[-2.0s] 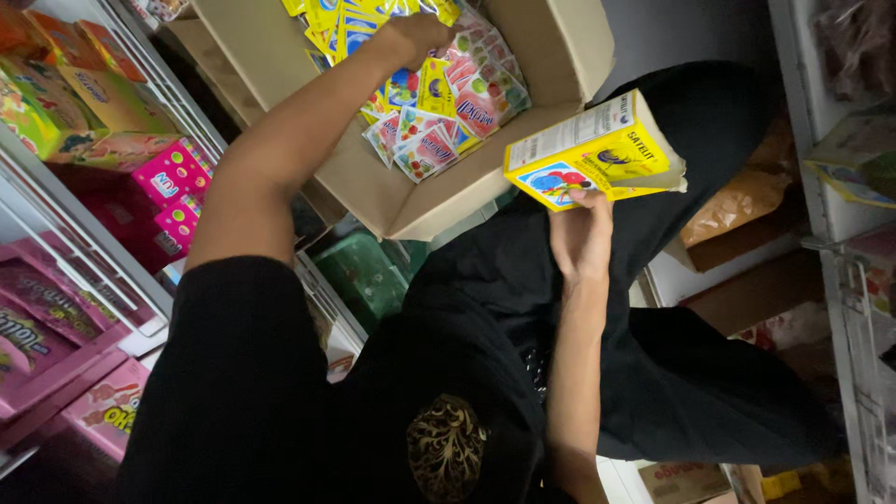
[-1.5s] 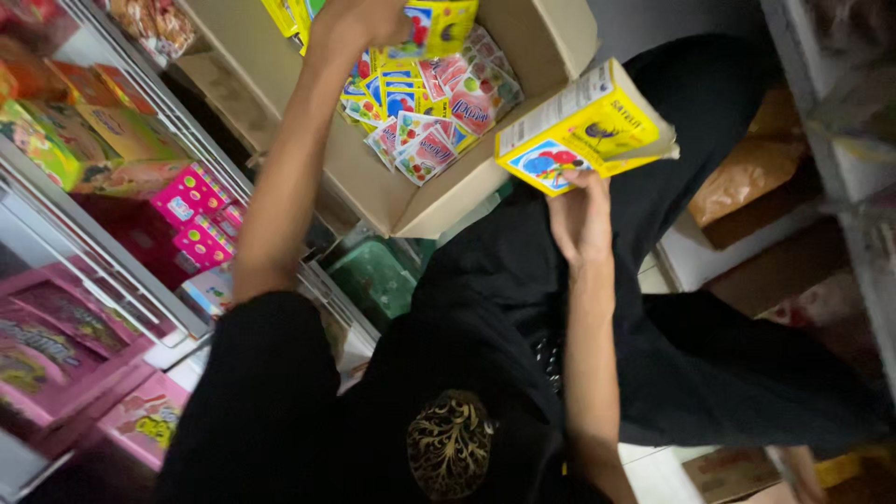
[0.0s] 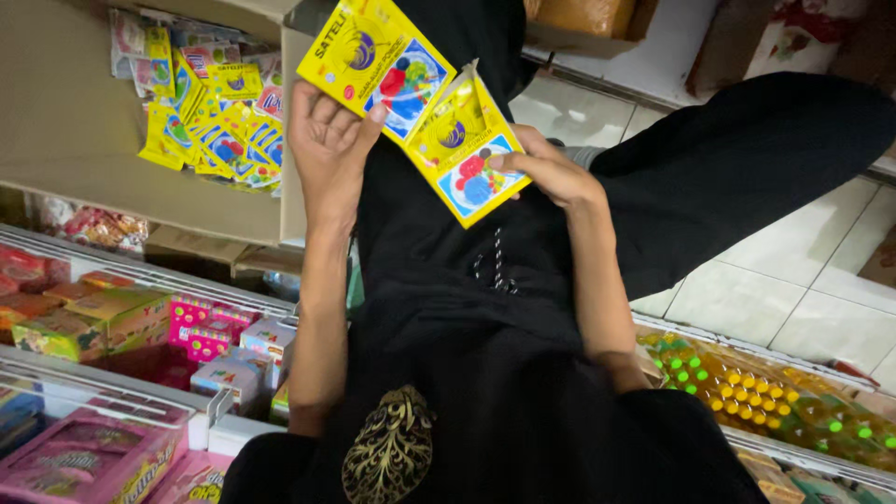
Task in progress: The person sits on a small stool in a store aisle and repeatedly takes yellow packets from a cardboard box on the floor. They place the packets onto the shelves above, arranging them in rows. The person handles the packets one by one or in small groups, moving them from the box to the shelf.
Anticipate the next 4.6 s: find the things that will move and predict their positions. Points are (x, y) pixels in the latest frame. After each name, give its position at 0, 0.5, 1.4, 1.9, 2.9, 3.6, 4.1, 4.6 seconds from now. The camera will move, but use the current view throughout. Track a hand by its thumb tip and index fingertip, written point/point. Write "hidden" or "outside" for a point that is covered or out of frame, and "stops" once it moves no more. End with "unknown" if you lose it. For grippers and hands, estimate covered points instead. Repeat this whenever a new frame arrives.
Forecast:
yellow Satelit display carton: (465, 148) (463, 171) (434, 153) (464, 129) (439, 125) (481, 103) (636, 47) (642, 77)
yellow agar-agar packet: (375, 64) (403, 92) hidden hidden hidden hidden hidden hidden
yellow agar-agar packet: hidden hidden hidden hidden hidden (361, 47) outside outside
left hand: (380, 118)/(340, 85) (400, 134)/(338, 56) (277, 66)/(263, 60) (318, 94)/(321, 91) (330, 128)/(331, 104) (339, 64)/outside outside (619, 17)/outside
right hand: (492, 170)/(482, 141) (491, 175)/(470, 143) (462, 167)/(444, 138) (483, 149)/(478, 128) (460, 138)/(444, 136) (495, 123)/(479, 103) (650, 79)/(637, 52) (670, 79)/(649, 52)

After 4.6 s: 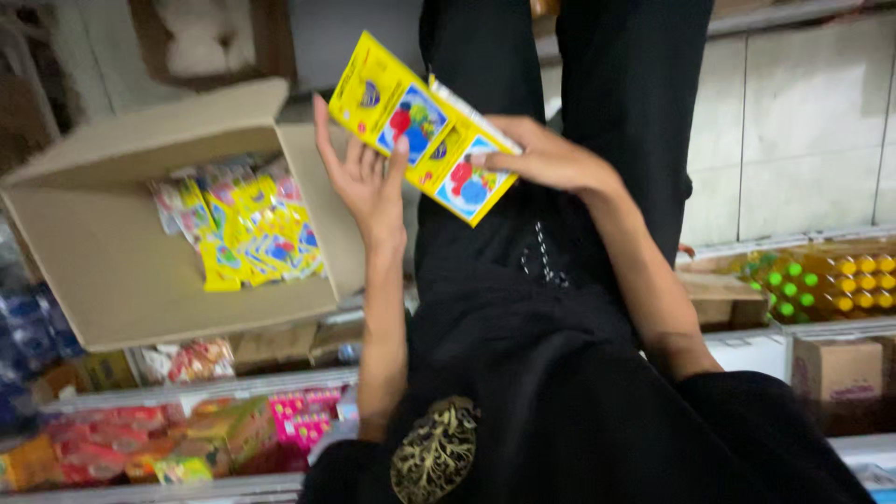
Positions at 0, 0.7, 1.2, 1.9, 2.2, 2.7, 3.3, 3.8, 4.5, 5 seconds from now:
yellow Satelit display carton: (462, 165) (447, 169) (415, 192) (398, 158) (409, 149) (447, 153) (466, 140) (468, 138) outside outside
yellow agar-agar packet: (389, 104) (407, 145) hidden hidden hidden hidden hidden hidden hidden hidden
yellow agar-agar packet: hidden hidden hidden hidden hidden hidden (357, 146) (405, 88) outside outside
left hand: (408, 145)/(329, 106) (402, 182)/(371, 137) (281, 199)/(265, 194) (294, 254)/(286, 242) (207, 275)/(196, 262) (335, 131)/(334, 116) (351, 150)/(348, 132) (400, 117)/(374, 71) outside outside
right hand: (478, 161)/(463, 142) (482, 177)/(468, 155) (441, 210)/(419, 189) (421, 182)/(410, 152) (439, 171)/(429, 150) (468, 170)/(465, 162) (485, 151)/(477, 140) (490, 144)/(481, 132) outside outside

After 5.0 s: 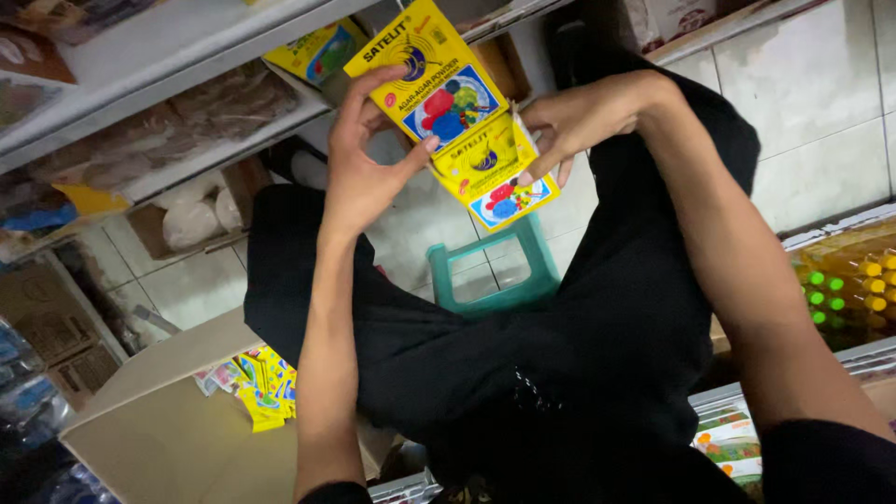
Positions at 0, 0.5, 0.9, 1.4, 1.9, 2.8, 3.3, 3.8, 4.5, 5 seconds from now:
yellow Satelit display carton: (496, 171) (500, 158) (493, 167) (477, 144) (478, 148) (397, 212) (359, 438) (369, 402) (403, 290) (490, 68)
yellow agar-agar packet: (426, 77) (432, 79) (455, 107) (455, 112) (456, 123) hidden hidden hidden hidden hidden
yellow agar-agar packet: hidden hidden hidden hidden hidden hidden hidden hidden (163, 438) (340, 100)
left hand: (436, 144)/(404, 74) (439, 142)/(394, 60) (448, 146)/(419, 63) (438, 139)/(425, 82) (440, 146)/(423, 96) (334, 288)/(278, 271) (225, 388)/(208, 391) (330, 384)/(329, 381) (186, 451)/(117, 468) (333, 125)/(296, 102)
right hand: (530, 186)/(512, 163) (528, 171)/(519, 153) (508, 173)/(508, 149) (500, 168)/(508, 147) (505, 167)/(521, 131) (422, 226)/(406, 210) (371, 439)/(363, 418) (375, 405)/(358, 382) (421, 300)/(399, 275) (515, 63)/(508, 46)

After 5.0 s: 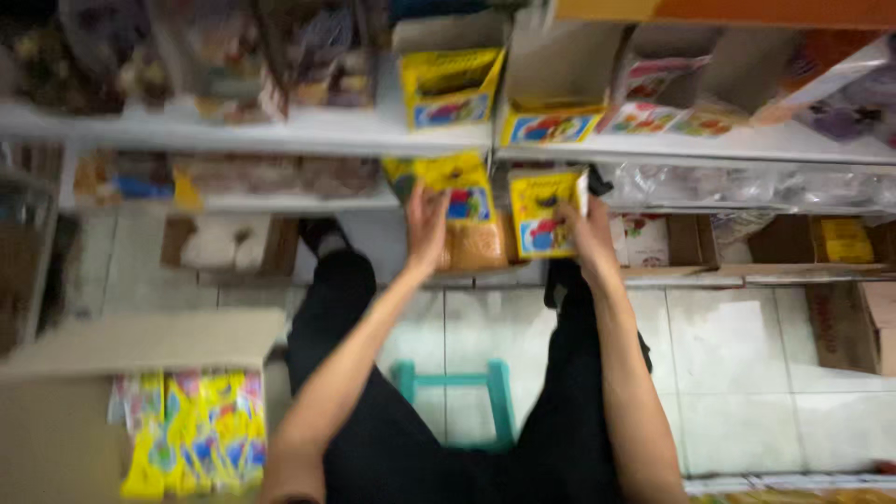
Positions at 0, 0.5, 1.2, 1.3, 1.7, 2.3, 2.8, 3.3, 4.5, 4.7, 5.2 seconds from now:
yellow Satelit display carton: (546, 214) (540, 222) (544, 254) (549, 235) (544, 248) (545, 259) (502, 247) (301, 359) (299, 360) (216, 417) outside
large open cardboard box: (147, 420) (147, 420) (147, 420) (147, 420) (147, 420) (147, 420) (147, 420) (147, 420) (230, 416) (177, 474) (201, 454)
yellow agar-agar packet: (455, 188) (492, 199) (514, 193) (469, 177) (476, 196) (516, 211) (481, 226) hidden hidden hidden hidden
left hand: (445, 197)/(427, 177) (488, 192)/(490, 194) (493, 223)/(486, 185) (482, 212)/(480, 186) (491, 219)/(471, 191) (516, 227)/(494, 189) (482, 235)/(477, 195) outside (161, 482)/(120, 469) outside outside
right hand: (562, 217)/(560, 208) (547, 215)/(544, 208) (549, 223)/(546, 229) (560, 225)/(558, 229) (551, 228)/(545, 225) (554, 218)/(548, 221) (509, 220)/(502, 224) (307, 338)/(298, 322) (284, 338)/(289, 341) (208, 392)/(210, 386) outside

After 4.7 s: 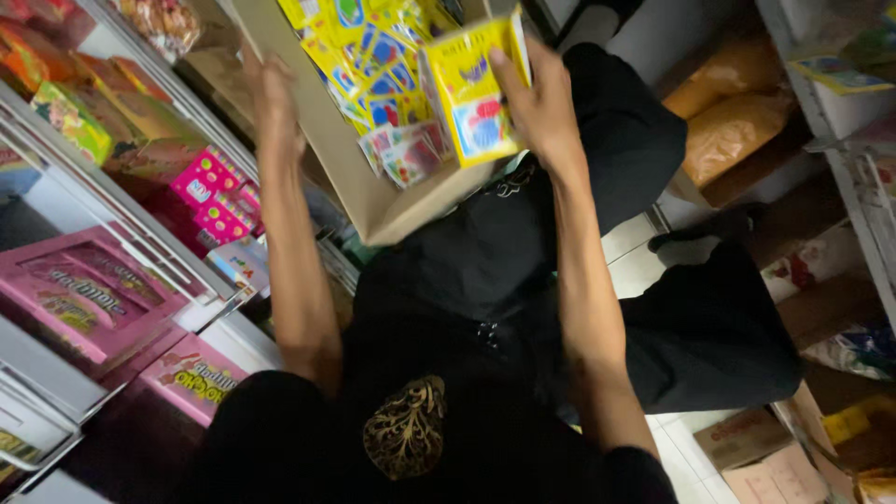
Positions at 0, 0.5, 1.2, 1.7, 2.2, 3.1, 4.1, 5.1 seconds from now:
yellow Satelit display carton: (479, 90) (411, 213) (467, 226) (491, 245) (642, 222) (673, 220) (887, 306) (859, 278)
large open cardboard box: (375, 84) (403, 90) (451, 97) (468, 104) outside stops
yellow agar-agar packet: hidden hidden hidden hidden hidden (506, 145) (857, 302) outside
left hand: (279, 63)/(251, 15) (309, 113)/(323, 116) (437, 127)/(441, 136) (443, 114)/(442, 119) (430, 69)/(435, 61) (503, 133)/(529, 111) (834, 313)/(857, 306) outside
right hand: (501, 60)/(500, 53) (412, 185)/(419, 174) (477, 209)/(493, 194) (496, 227)/(519, 217) (690, 212)/(685, 199) (729, 207)/(715, 183) outside outside

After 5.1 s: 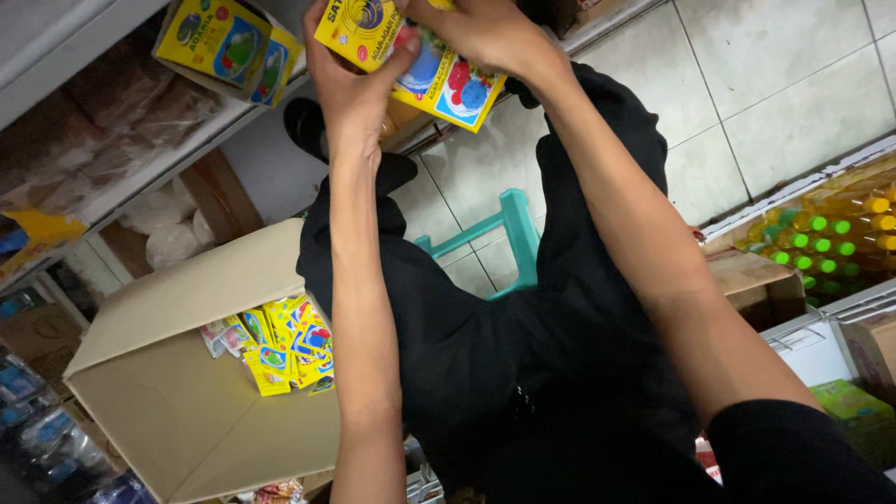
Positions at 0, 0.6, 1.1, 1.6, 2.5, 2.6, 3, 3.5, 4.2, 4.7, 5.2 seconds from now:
yellow Satelit display carton: (451, 73) (437, 75) (443, 73) (403, 69) (346, 113) (325, 169) (414, 341) (392, 310) (442, 92) (414, 80) (361, 46)
yellow agar-agar packet: (378, 34) (406, 49) (399, 43) (376, 50) hidden hidden hidden hidden hidden hidden hidden
yellow agar-agar packet: hidden hidden hidden hidden hidden hidden hidden hidden (382, 119) (388, 37) outside
left hand: (412, 51)/(348, 6) (413, 60)/(389, 30) (430, 64)/(385, 10) (413, 77)/(348, 26) (321, 114)/(337, 108) (299, 190)/(288, 175) (283, 328)/(278, 333) (344, 325)/(346, 320) (366, 104)/(366, 73) (371, 48)/(392, 19) (369, 56)/(390, 27)

